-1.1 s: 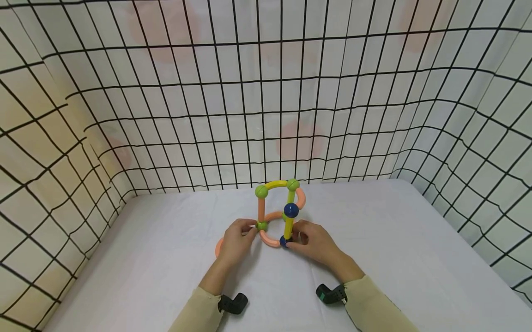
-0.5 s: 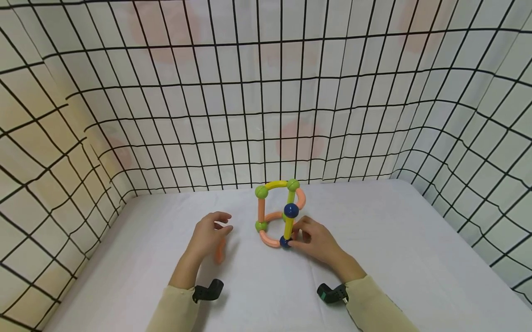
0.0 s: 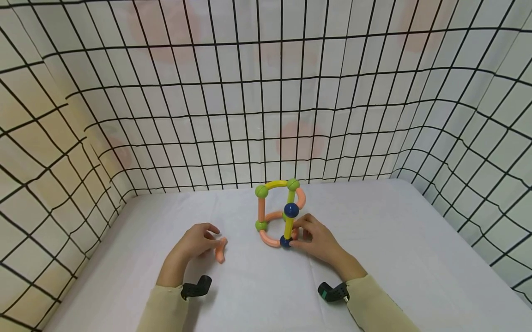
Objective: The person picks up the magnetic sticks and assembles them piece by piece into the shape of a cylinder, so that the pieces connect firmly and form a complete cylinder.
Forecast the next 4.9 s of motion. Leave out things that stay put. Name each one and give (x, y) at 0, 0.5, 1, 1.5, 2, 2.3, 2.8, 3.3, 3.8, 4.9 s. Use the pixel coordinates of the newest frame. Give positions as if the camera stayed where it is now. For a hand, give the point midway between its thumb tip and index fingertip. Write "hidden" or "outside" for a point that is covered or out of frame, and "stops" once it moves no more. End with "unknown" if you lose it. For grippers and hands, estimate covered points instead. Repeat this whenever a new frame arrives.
curved peach magnetic stick: (219, 250) (219, 250) (218, 249) (217, 246) (223, 231) (230, 227) (239, 225) (249, 225) (258, 220) (268, 209)
left hand: (226, 238) (227, 244) (227, 243) (226, 238) (230, 222) (237, 218) (244, 215) (252, 214) (259, 211) (266, 200)

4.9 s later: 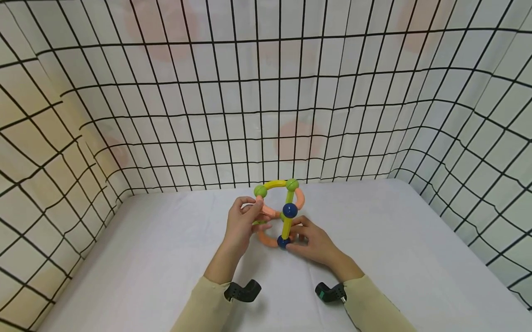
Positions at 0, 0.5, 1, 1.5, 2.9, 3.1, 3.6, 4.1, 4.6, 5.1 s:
curved peach magnetic stick: (265, 209) (266, 209) (265, 208) (266, 206) (266, 206) (266, 206) (271, 205) (280, 206) stops
left hand: (264, 200) (263, 202) (264, 202) (265, 202) (263, 214) (265, 215) (267, 220) (270, 225) stops
right hand: (290, 241) (287, 229) (286, 229) (284, 228) (287, 239) (286, 239) (293, 233) (297, 229) (300, 225) (300, 224)

